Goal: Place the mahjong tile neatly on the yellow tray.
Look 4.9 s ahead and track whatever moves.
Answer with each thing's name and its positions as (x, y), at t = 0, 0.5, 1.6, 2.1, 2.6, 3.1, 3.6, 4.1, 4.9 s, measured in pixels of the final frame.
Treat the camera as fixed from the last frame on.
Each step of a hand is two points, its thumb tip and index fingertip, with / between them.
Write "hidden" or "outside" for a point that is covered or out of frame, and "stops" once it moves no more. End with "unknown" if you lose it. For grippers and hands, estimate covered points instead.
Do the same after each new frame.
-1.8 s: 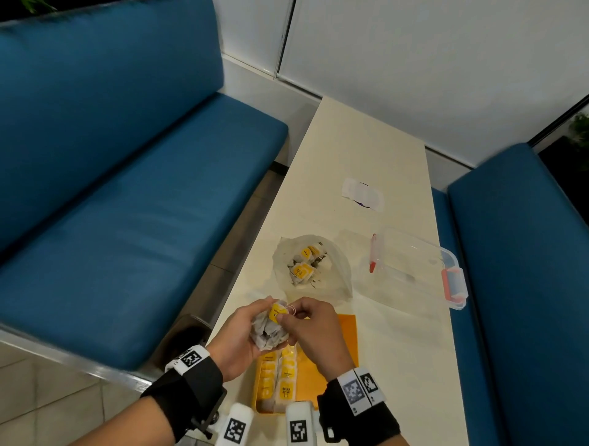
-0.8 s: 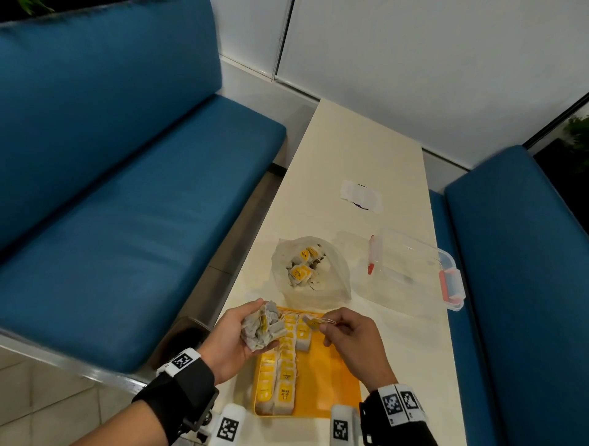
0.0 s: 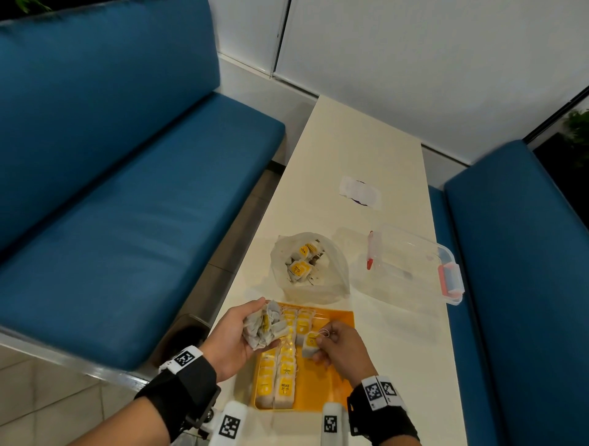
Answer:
bunch of yellow-tagged tea bags: (265, 325) (266, 328) (272, 327) (271, 326) (273, 326) (273, 333) (271, 338) (271, 340) (266, 334)
white tea bag with yellow tag: hidden hidden hidden hidden hidden (290, 317) (300, 330) (294, 325) (312, 337)
left hand: (264, 301)/(282, 309) (267, 303)/(285, 311) (273, 302)/(290, 309) (277, 302)/(292, 305) (272, 306)/(288, 307) (279, 312)/(290, 307) (282, 319)/(288, 313) (285, 323)/(291, 320) (279, 317)/(287, 319)
right hand: (320, 339)/(321, 340) (309, 334)/(306, 330) (286, 321)/(288, 323) (285, 316)/(287, 318) (297, 321)/(296, 306) (293, 319)/(295, 316) (304, 321)/(309, 313) (291, 333)/(294, 325) (322, 338)/(321, 336)

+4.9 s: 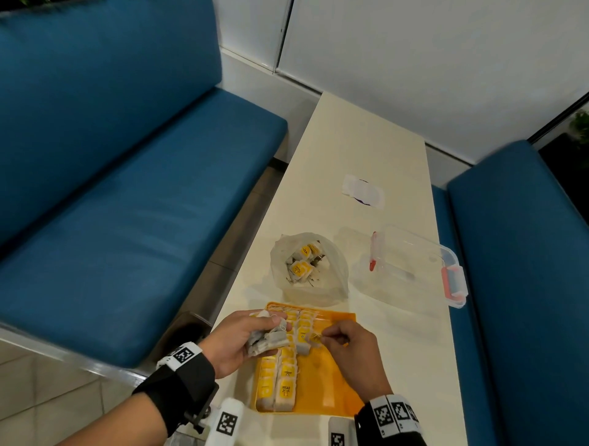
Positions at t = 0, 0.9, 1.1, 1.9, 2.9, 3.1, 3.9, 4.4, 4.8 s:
bunch of yellow-tagged tea bags: (267, 337) (268, 337) (268, 337) (269, 339) (271, 346) (270, 346) (270, 345) (273, 346) (264, 322)
white tea bag with yellow tag: (314, 339) (312, 358) (308, 356) (303, 350) hidden hidden hidden hidden (303, 354)
left hand: (280, 319)/(288, 321) (279, 321)/(286, 320) (280, 322)/(286, 320) (281, 323)/(286, 323) (280, 312)/(292, 329) (280, 315)/(293, 328) (287, 332)/(288, 323) (287, 329)/(296, 324) (273, 311)/(283, 303)
right hand: (323, 341)/(323, 338) (324, 352)/(318, 351) (317, 355)/(312, 352) (303, 356)/(310, 340) (286, 343)/(280, 340) (292, 341)/(288, 339) (299, 329)/(302, 327) (293, 326)/(298, 329) (301, 334)/(303, 327)

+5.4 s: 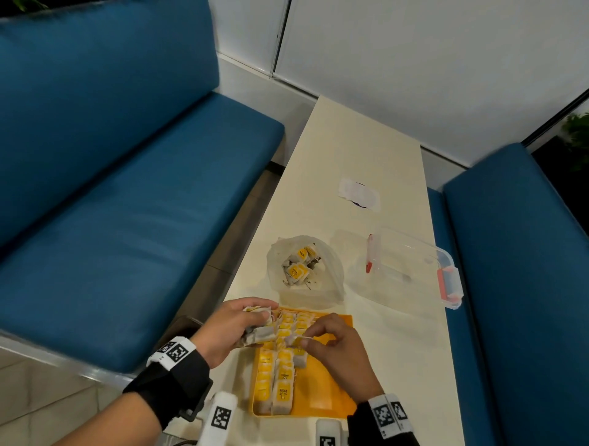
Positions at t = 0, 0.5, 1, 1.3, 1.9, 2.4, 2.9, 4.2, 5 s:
bunch of yellow-tagged tea bags: (260, 328) (261, 339) (271, 348) (270, 348) (250, 327) (246, 334) (244, 331) (244, 337) (254, 331)
white tea bag with yellow tag: (294, 340) (302, 346) (297, 331) (293, 331) (312, 332) (315, 342) (303, 364) (298, 360) (299, 361)
left hand: (268, 314)/(278, 308) (272, 324)/(285, 320) (297, 338)/(295, 333) (294, 336)/(285, 335) (271, 315)/(266, 317) (268, 322)/(262, 324) (269, 342)/(259, 337) (268, 340)/(258, 337) (273, 306)/(278, 319)
right hand: (301, 344)/(306, 343) (309, 347)/(317, 346) (304, 328)/(307, 325) (299, 331)/(304, 331) (324, 336)/(322, 331) (323, 340)/(323, 337) (311, 360)/(308, 360) (299, 365)/(298, 358) (274, 333)/(273, 327)

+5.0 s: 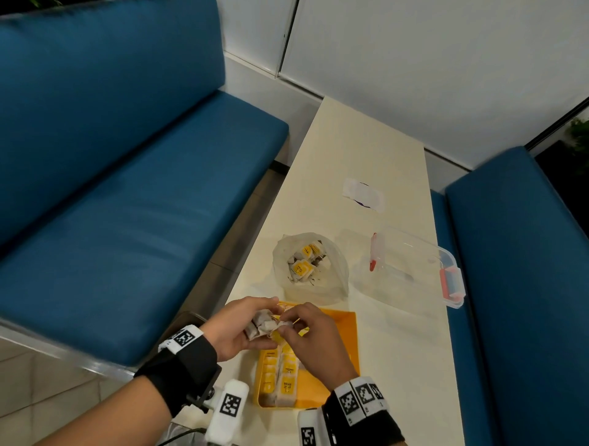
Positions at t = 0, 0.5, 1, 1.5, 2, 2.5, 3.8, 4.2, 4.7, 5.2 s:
bunch of yellow-tagged tea bags: (260, 325) (259, 319) (264, 317) (263, 314) (275, 329) (249, 322) (250, 330) (250, 334) (256, 333) (250, 331)
white tea bag with yellow tag: (278, 330) (286, 322) (287, 324) (305, 323) (301, 323) (314, 360) (304, 362) stops
left hand: (280, 301)/(283, 314) (280, 329)/(279, 313) (287, 328)/(282, 315) (288, 320)/(287, 307) (298, 329)/(296, 327) (271, 320)/(267, 316) (270, 335)/(264, 314) (264, 301)/(269, 320) (271, 315)/(278, 319) (266, 309)/(273, 312)
right hand: (280, 326)/(280, 321) (293, 327)/(287, 311) (284, 329)/(288, 323) (308, 325)/(316, 323) (302, 326)/(304, 325) (318, 360)/(321, 358) (302, 358)/(307, 350) (303, 337)/(306, 324) (267, 343)/(263, 338) (288, 327)/(293, 327)

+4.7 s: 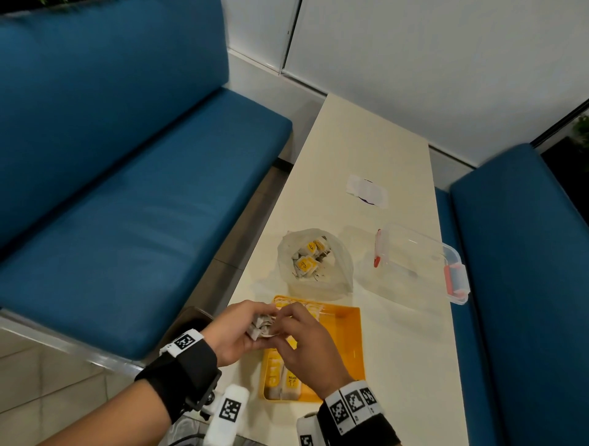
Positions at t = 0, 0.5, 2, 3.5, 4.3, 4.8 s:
bunch of yellow-tagged tea bags: (261, 327) (255, 325) (259, 307) (254, 326) (253, 332) (266, 323)
white tea bag with yellow tag: hidden (289, 320) (310, 321) (309, 362) stops
left hand: (276, 309)/(283, 314) (271, 304)/(278, 307) (283, 310)/(281, 308) (276, 334)/(271, 311) (271, 304)/(270, 315) (271, 289)/(288, 305)
right hand: (273, 337)/(269, 332) (293, 321)/(299, 321) (316, 323)/(319, 325) (314, 360)/(316, 358) (314, 354)/(321, 349) (285, 315)/(285, 310)

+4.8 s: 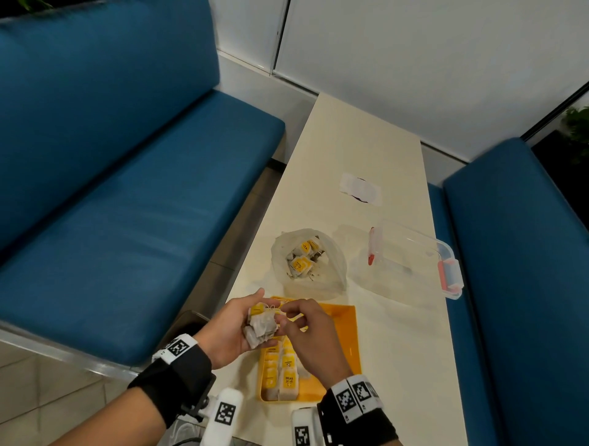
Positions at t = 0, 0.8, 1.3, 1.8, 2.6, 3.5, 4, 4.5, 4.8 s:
bunch of yellow-tagged tea bags: (261, 325) (260, 332) (263, 310) (255, 301) (276, 324) (248, 321) (246, 338) stops
white tea bag with yellow tag: hidden (277, 323) (288, 317) (293, 306) (296, 329) (317, 346) (309, 376) (306, 378) (303, 377)
left hand: (265, 291)/(283, 306) (274, 308)/(285, 313) (284, 314)/(288, 306) (274, 299)/(279, 297) (300, 337)/(298, 330) (271, 321)/(267, 323) (271, 343)/(259, 352) (271, 351)/(261, 352) (271, 352)/(261, 351)
right hand: (279, 316)/(279, 311) (291, 324)/(289, 320) (298, 311)/(299, 305) (305, 308)/(307, 308) (303, 327)/(304, 330) (324, 346)/(326, 347) (315, 380)/(315, 377) (314, 375)/(317, 367) (305, 388)/(304, 379)

